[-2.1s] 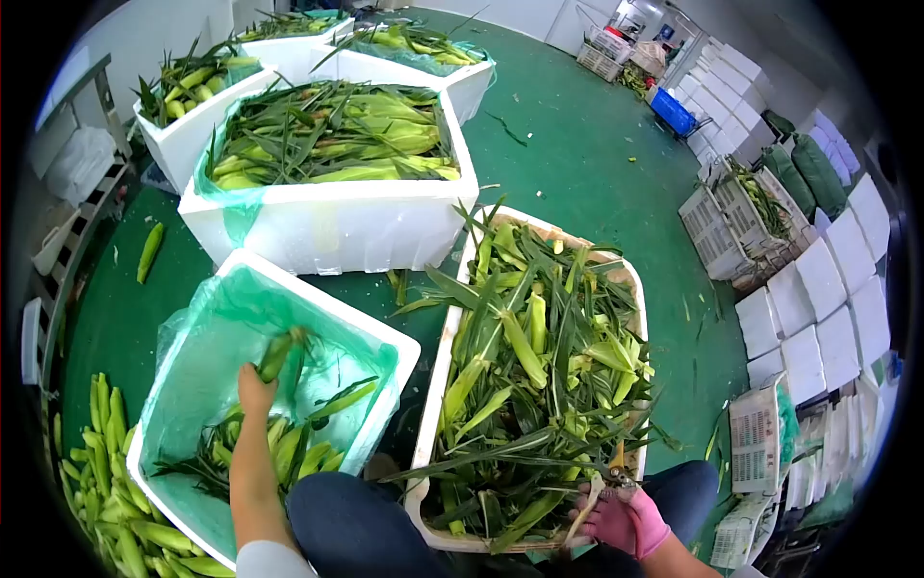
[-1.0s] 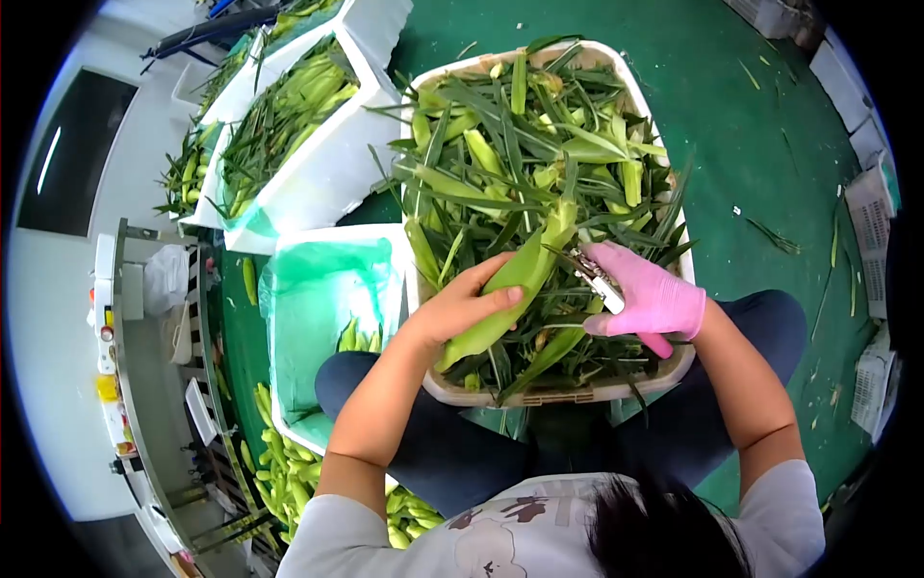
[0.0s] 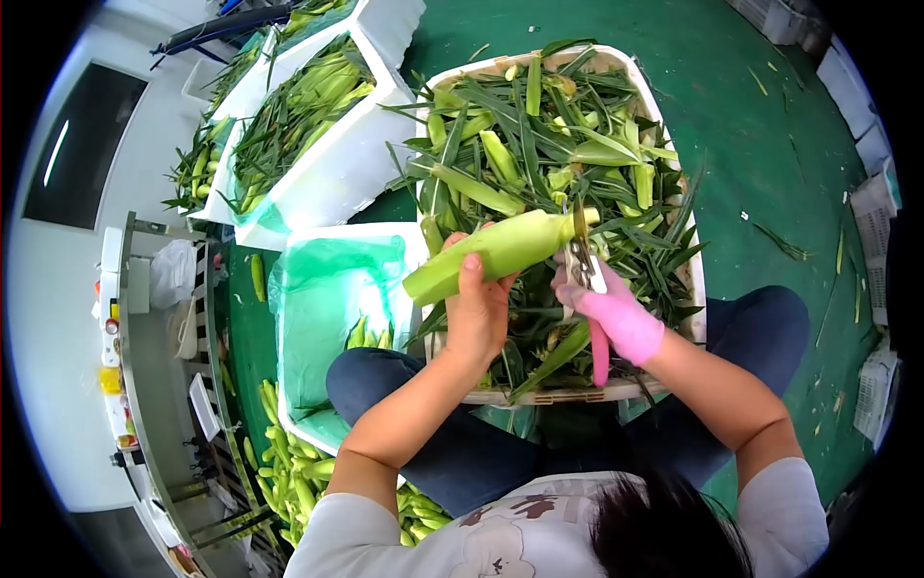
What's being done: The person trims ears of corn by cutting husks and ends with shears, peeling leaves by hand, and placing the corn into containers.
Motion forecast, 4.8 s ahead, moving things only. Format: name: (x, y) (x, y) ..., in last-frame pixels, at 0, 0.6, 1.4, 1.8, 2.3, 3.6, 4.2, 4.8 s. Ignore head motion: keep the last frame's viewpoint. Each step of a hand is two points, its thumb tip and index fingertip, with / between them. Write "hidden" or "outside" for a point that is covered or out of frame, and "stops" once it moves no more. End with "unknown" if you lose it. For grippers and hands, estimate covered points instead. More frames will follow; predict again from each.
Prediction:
pruning shears with pink and white handles: (585, 269) (601, 265) (593, 257) (625, 218) (545, 366) (657, 248) (603, 268) (639, 247)
ear of corn in green husk: (491, 253) (519, 274) (538, 283) (552, 275) (332, 370) hidden hidden hidden
ear of corn in green husk: hidden hidden hidden hidden hidden (381, 358) (319, 352) (482, 223)
left hand: (463, 255)/(473, 231) (534, 276)/(521, 248) (540, 290)/(513, 309) (478, 274)/(510, 305) (326, 387)/(356, 366) (394, 344)/(387, 335) (313, 345)/(309, 341) (486, 215)/(496, 211)
right hand: (572, 290)/(559, 262) (563, 312)/(566, 284) (569, 298)/(559, 258) (615, 251)/(576, 222) (530, 387)/(511, 341) (654, 271)/(650, 250) (587, 289)/(587, 244) (620, 281)/(618, 211)

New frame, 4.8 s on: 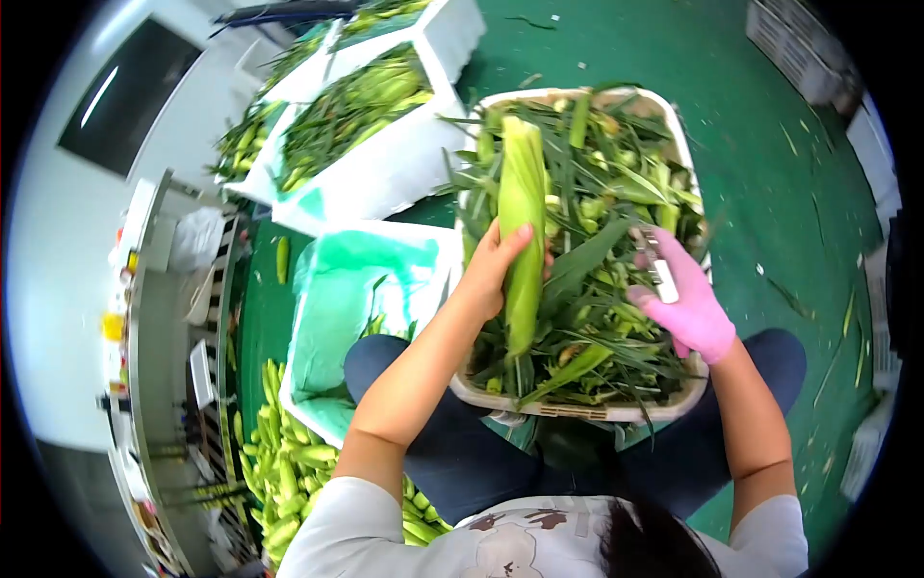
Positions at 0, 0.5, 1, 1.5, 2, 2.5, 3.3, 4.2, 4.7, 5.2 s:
pruning shears with pink and white handles: (657, 269) (615, 283) (608, 288) (644, 289) (683, 222) (709, 197) (591, 300) (583, 313) (605, 278) (618, 281)
ear of corn in green husk: (523, 231) (547, 273) (548, 268) (573, 271) (606, 282) (523, 237) (525, 250) (470, 263) (499, 249) (498, 242)
left hand: (528, 223)/(536, 224) (558, 300)/(552, 267) (541, 310)/(518, 253) (535, 288)/(550, 282) (571, 340)/(579, 267) (523, 253)/(529, 233) (548, 285)/(549, 231) (525, 265)/(480, 217) (495, 250)/(503, 221) (464, 237)/(499, 225)
right hand: (638, 295)/(642, 236) (603, 310)/(601, 257) (602, 309)/(605, 290) (629, 311)/(626, 313) (660, 232)/(647, 228) (682, 200)/(684, 197) (580, 320)/(585, 278) (574, 330)/(551, 312) (601, 307)/(588, 307) (592, 311)/(588, 295)

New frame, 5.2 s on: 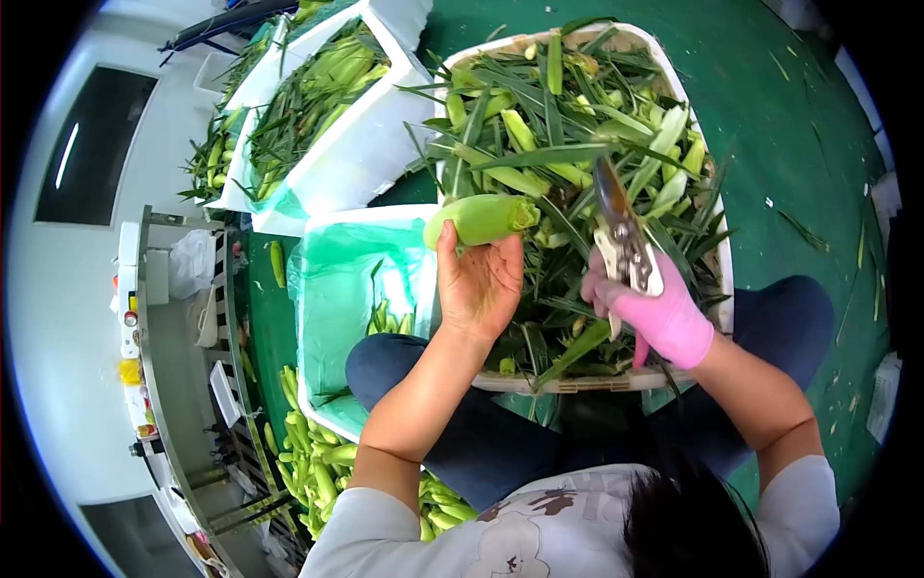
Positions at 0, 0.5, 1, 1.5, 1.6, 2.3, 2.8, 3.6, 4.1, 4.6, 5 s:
pruning shears with pink and white handles: (627, 249) (651, 236) (620, 251) (649, 214) (668, 262) (601, 254) (618, 270) (619, 219) (641, 225) (622, 266) (633, 217)
ear of corn in green husk: (481, 220) (542, 252) (568, 262) (571, 262) (586, 284) hidden hidden hidden hidden hidden hidden
ear of corn in green husk: hidden hidden hidden hidden hidden hidden (438, 346) (498, 197) (545, 238) (532, 266) (557, 195)
left hand: (439, 222)/(479, 199) (520, 248)/(559, 227) (564, 258)/(536, 281) (498, 242)/(520, 301) (537, 263)/(594, 326) (306, 513)/(307, 509) (446, 357)/(437, 359) (505, 260)/(473, 180) (555, 271)/(535, 225) (537, 300)/(557, 245) (553, 252)/(537, 225)
right hand: (600, 290)/(594, 268) (627, 273)/(611, 244) (592, 282)/(585, 248) (633, 239)/(609, 212) (624, 303)/(608, 268) (584, 283)/(582, 242) (602, 302)/(608, 256) (593, 262)/(605, 188) (635, 246)/(641, 224) (606, 306)/(611, 235) (597, 262)/(594, 225)

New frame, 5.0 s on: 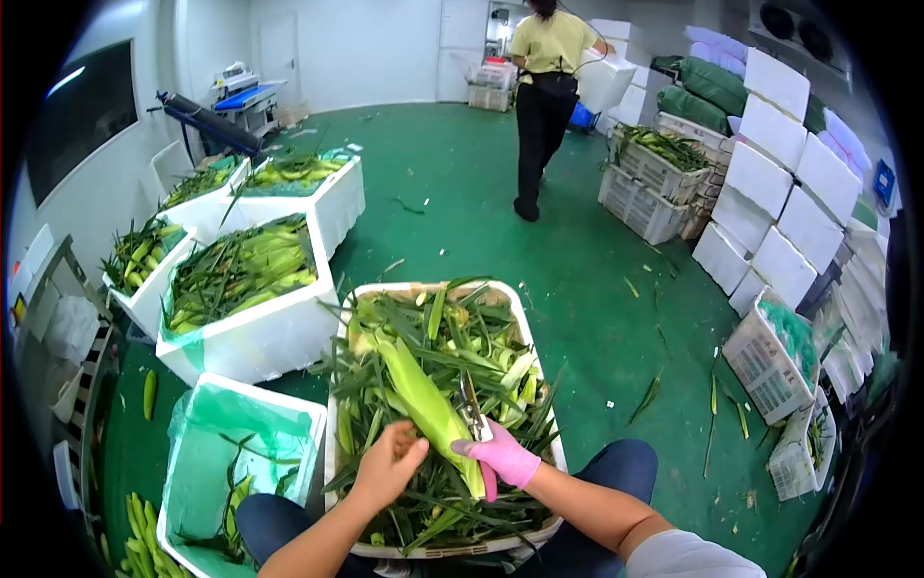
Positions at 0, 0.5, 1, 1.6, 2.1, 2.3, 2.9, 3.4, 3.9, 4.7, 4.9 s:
pruning shears with pink and white handles: (478, 423) (491, 420) (476, 436) (468, 441) (479, 439) (503, 413) (393, 497) (458, 489) (459, 446) (488, 424) (492, 411)
ear of corn in green husk: (429, 409) (355, 412) (423, 423) (387, 460) (404, 464) (312, 427) hidden hidden hidden hidden hidden
ear of corn with brown-streaked husk: hidden hidden hidden hidden hidden hidden (264, 554) (301, 534) (227, 409) (429, 428) (412, 426)
left hand: (424, 444)/(412, 428) (336, 395)/(371, 396) (422, 454)/(405, 412) (395, 475)/(391, 437) (397, 490)/(408, 454) (292, 423)/(331, 395) unknown
right hand: (454, 449)/(452, 430) (480, 435)/(490, 404) (465, 459)/(466, 423) (463, 460)/(454, 458) (473, 463)/(466, 451) (504, 408)/(486, 411) (406, 478)/(383, 480) (468, 477)/(444, 481) (445, 479)/(439, 432) (483, 438)/(488, 421) (488, 429)/(489, 426)

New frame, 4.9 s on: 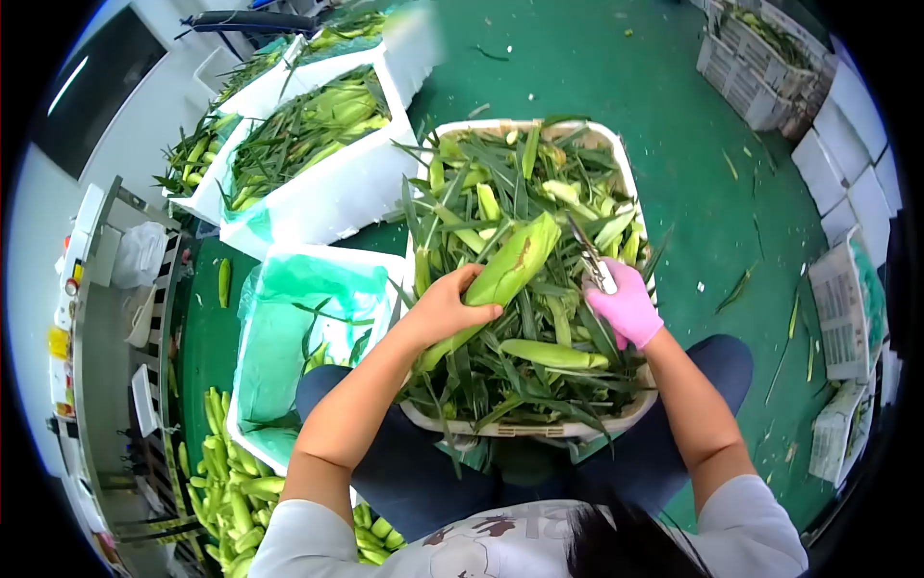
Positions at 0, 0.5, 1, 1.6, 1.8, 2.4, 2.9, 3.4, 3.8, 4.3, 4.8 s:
pruning shears with pink and white handles: (596, 267) (654, 232) (558, 306) (585, 267) (589, 297) (575, 314) (571, 343) (585, 296) (568, 292) (548, 322) (544, 299)
ear of corn with brown-streaked husk: (502, 277) (511, 273) (497, 317) (503, 299) (504, 288) (492, 326) (510, 316) (232, 428) hidden hidden hidden
ear of corn with long silk: hidden hidden hidden hidden hidden hidden hidden hidden (326, 437) (343, 403) (373, 269)
left hand: (500, 313)/(493, 275) (488, 295)/(501, 280) (481, 322)/(500, 289) (482, 263)/(519, 273) (494, 281)/(511, 268) (485, 294)/(521, 328) (492, 345)/(510, 296) (216, 423)/(230, 406) (225, 431)/(234, 423) (367, 403)/(360, 390) (424, 282)/(396, 228)
right hand: (590, 289)/(591, 286) (631, 256)/(629, 224) (547, 345)/(547, 309) (558, 287)/(570, 274) (571, 322)/(576, 277) (566, 344)/(565, 333) (564, 382)/(543, 338) (587, 296)/(571, 286) (572, 280)/(555, 281) (549, 335)/(535, 313) (525, 339)/(533, 279)

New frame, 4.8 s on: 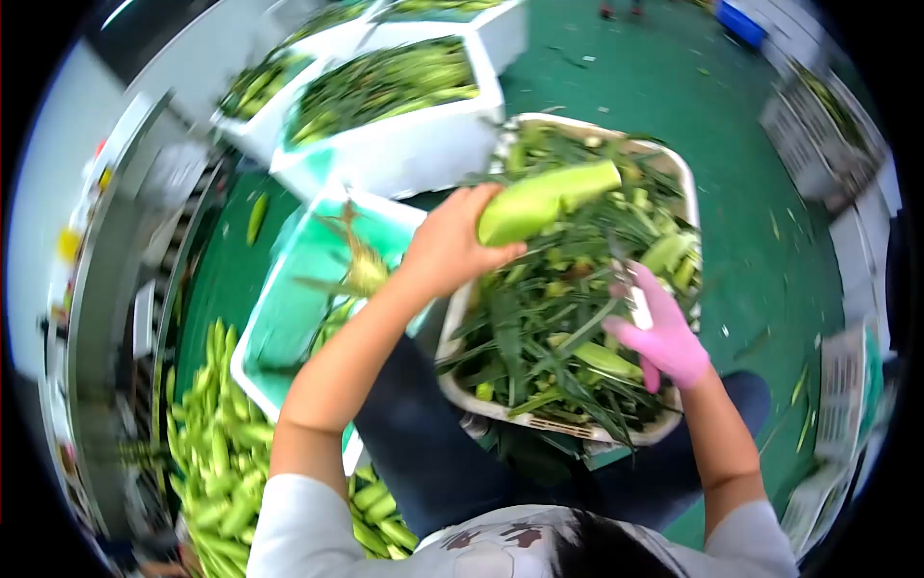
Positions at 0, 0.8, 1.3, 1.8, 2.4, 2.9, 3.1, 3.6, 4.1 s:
pruning shears with pink and white handles: (632, 293) (633, 302) (698, 287) (641, 321) (629, 319) (653, 311) (635, 314) (655, 322) (679, 298)
ear of corn with long silk: (513, 214) (613, 282) (685, 247) (646, 242) (610, 282) (628, 278) (607, 285) (655, 288) (656, 281)
left hand: (519, 250)/(500, 189) (564, 313)/(559, 267) (594, 231)/(598, 238) (544, 245)/(578, 213) (583, 260)/(584, 272) (588, 317)/(577, 268) (577, 317)/(571, 278) (592, 296)/(596, 322) (595, 330)/(608, 277)
right hand: (612, 326)/(621, 273) (629, 324)/(628, 321) (689, 297)/(668, 280) (641, 332)/(622, 315) (609, 342)/(619, 307) (645, 334)/(632, 295) (625, 340)/(618, 319) (652, 354)/(628, 330) (663, 318)/(648, 304)

